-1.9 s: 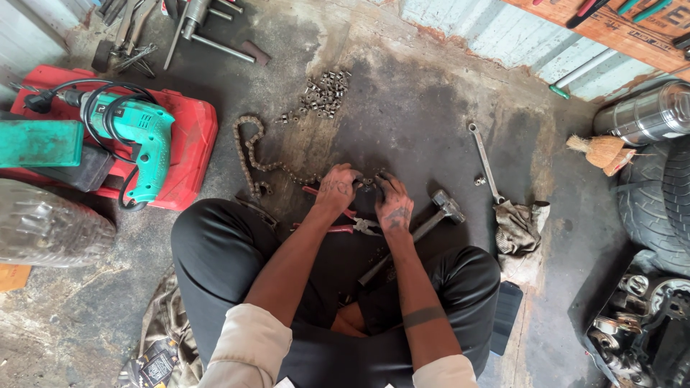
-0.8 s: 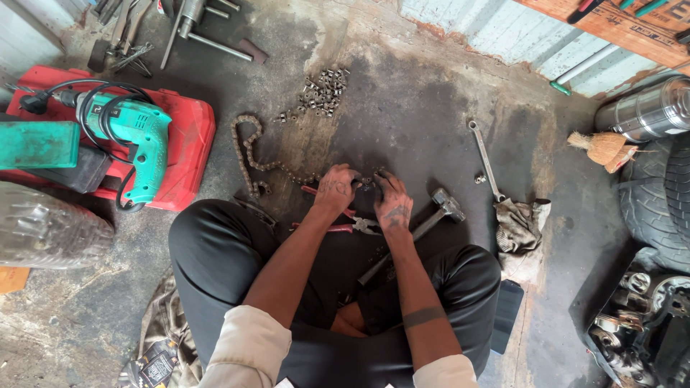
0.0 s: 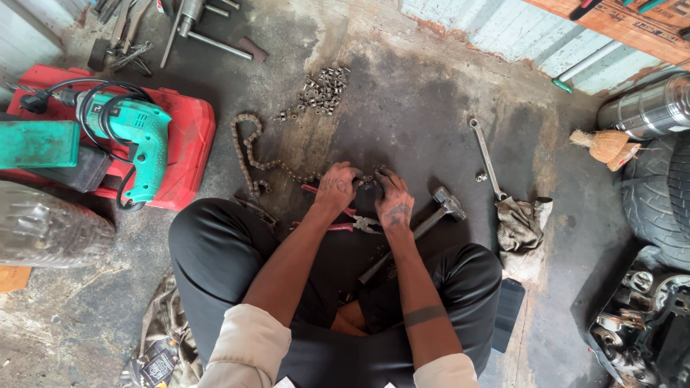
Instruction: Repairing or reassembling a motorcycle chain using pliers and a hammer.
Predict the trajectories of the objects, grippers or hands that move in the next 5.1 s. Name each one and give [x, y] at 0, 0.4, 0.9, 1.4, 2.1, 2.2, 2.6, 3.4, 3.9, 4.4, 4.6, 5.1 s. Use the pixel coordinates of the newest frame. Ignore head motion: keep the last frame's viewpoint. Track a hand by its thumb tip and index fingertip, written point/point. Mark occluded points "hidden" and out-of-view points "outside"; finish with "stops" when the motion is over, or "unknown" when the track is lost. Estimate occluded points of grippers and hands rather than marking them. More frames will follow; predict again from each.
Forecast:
motorcycle chain: [263, 166] [263, 166] [263, 166] [263, 166] [262, 166] [263, 167] [263, 166] [267, 168] [252, 143] [230, 160] [227, 156] [228, 153]
left hand: [360, 183]/[359, 176] [360, 182]/[358, 175] [360, 183]/[359, 176] [360, 182]/[359, 175] [358, 183]/[358, 176] [358, 183]/[358, 175] [358, 182]/[358, 176] [364, 171]/[364, 160] [360, 128]/[364, 129] [346, 115]/[352, 130] [346, 113]/[355, 119] [358, 126]/[369, 121]
right hand: [381, 187]/[378, 175] [382, 187]/[378, 174] [381, 188]/[378, 175] [380, 187]/[378, 174] [378, 186]/[376, 175] [379, 186]/[376, 174] [375, 187]/[384, 167] [371, 185]/[384, 163] [401, 170]/[414, 154] [356, 153]/[361, 130] [356, 145]/[363, 133] [360, 142]/[371, 132]

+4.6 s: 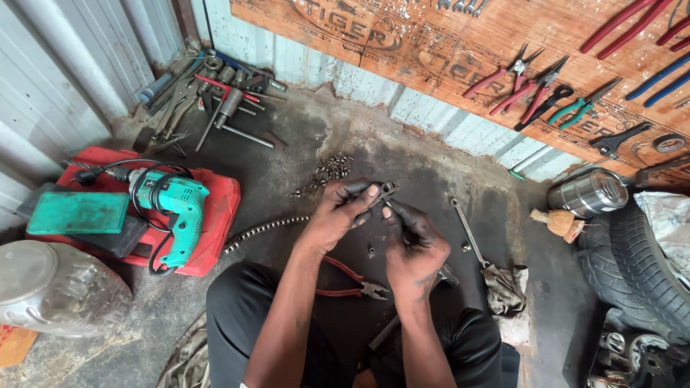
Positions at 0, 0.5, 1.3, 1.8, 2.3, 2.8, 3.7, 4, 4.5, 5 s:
motorcycle chain: [282, 222] [285, 220] [292, 218] [295, 218] [295, 218] [297, 218] [273, 214] [277, 216] [293, 219] [303, 220]
left hand: [377, 191]/[383, 196] [387, 201]/[393, 197] [393, 217]/[400, 204] [397, 217]/[400, 207] [398, 219]/[403, 207] [400, 223]/[404, 211] [310, 216]/[296, 213] [324, 226]/[314, 218] [364, 264]/[363, 249] [373, 258]/[370, 247]
right hand: [387, 215]/[393, 206] [392, 212]/[400, 205] [398, 224]/[398, 219] [400, 227]/[405, 220] [407, 224]/[411, 222] [405, 225]/[398, 224] [334, 195]/[346, 194] [387, 240]/[390, 236] [389, 271]/[394, 258] [411, 276]/[410, 262]

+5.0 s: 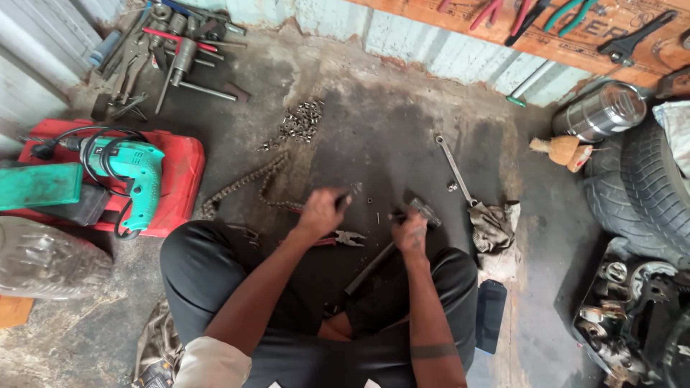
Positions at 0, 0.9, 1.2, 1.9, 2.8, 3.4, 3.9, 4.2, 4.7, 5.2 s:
motorcycle chain: [272, 169] [270, 167] [267, 169] [298, 173] [280, 187] [264, 178] [291, 185] [291, 195] [292, 182] [269, 178]
red-handled combination pliers: [333, 237] [333, 237] [336, 237] [574, 326] [546, 344] [509, 342] [487, 341] [491, 349] [499, 364] [477, 277]
greasy beige rag: [495, 232] [495, 232] [495, 232] [495, 232] [495, 232] [490, 223] [393, 280] stops
left hand: [350, 202]/[347, 192] [351, 195]/[355, 182] [349, 196]/[353, 183] [363, 178]/[351, 175] [369, 191]/[349, 186] [352, 176]/[344, 167] [377, 190]/[366, 186] [386, 191]/[374, 191] [377, 194]/[360, 190] [351, 191]/[346, 171]
right hand: [397, 219]/[395, 205] [347, 252]/[356, 221] [359, 253]/[356, 221] [617, 368]/[665, 359] [543, 327]/[541, 312] [491, 225]/[497, 222] [487, 317]/[483, 305] [450, 303]/[460, 277] [499, 344]/[490, 327] [515, 266]/[492, 263]

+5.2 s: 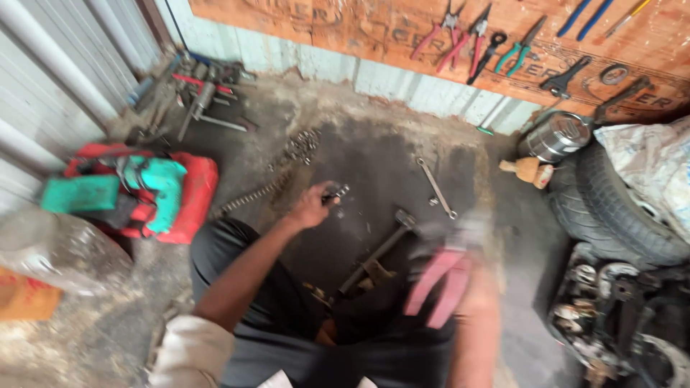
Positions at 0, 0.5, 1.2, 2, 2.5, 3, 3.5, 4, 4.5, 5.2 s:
red-handled combination pliers: [446, 269] [371, 224] [347, 230] [347, 236] [345, 239] [346, 240] [350, 230] [350, 229] [357, 228] [373, 218]
left hand: [339, 200]/[334, 184] [341, 212]/[342, 202] [334, 211]/[335, 202] [334, 222]/[336, 211] [332, 220]/[332, 214] [331, 223]/[335, 215] [338, 213]/[337, 205] [353, 231]/[333, 208] [354, 231]/[330, 200] [329, 240]/[330, 219]
right hand: [474, 256]/[457, 257] [360, 241]/[358, 238] [343, 253]/[343, 248] [339, 255]/[349, 242] [336, 255]/[349, 242] [337, 257]/[349, 244] [343, 261]/[349, 243] [344, 263]/[354, 235] [347, 263]/[369, 231] [369, 246]/[359, 235]

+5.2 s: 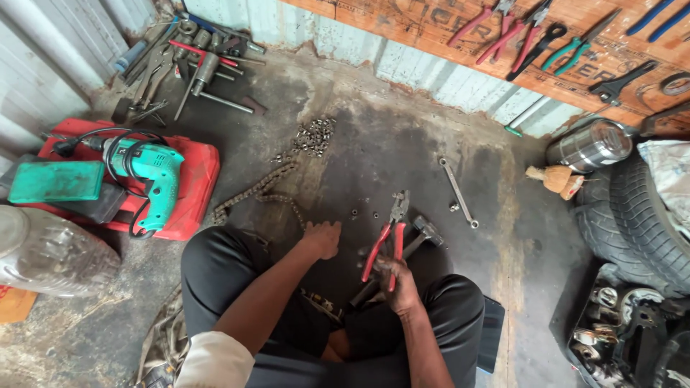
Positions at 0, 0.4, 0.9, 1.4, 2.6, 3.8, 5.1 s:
motorcycle chain: [265, 190] [266, 189] [265, 186] [265, 187] [271, 193] [295, 210] [257, 209]
red-handled combination pliers: [390, 232] [365, 235] [363, 225] [347, 249] stops
black smartphone: [492, 334] [492, 334] [492, 334] [492, 334] [480, 314] [484, 330] [484, 330]
left hand: [335, 248]/[336, 223] [335, 242]/[338, 231] [329, 243]/[334, 233] [326, 244]/[328, 231] [290, 182]/[288, 178] [267, 187]/[274, 175] [348, 239]/[351, 230]
right hand: [386, 264]/[372, 248] [363, 245]/[359, 240] [362, 220]/[359, 222] [407, 260]/[402, 255] [462, 329]/[493, 316] [351, 246]/[353, 246] [355, 238]/[353, 233]

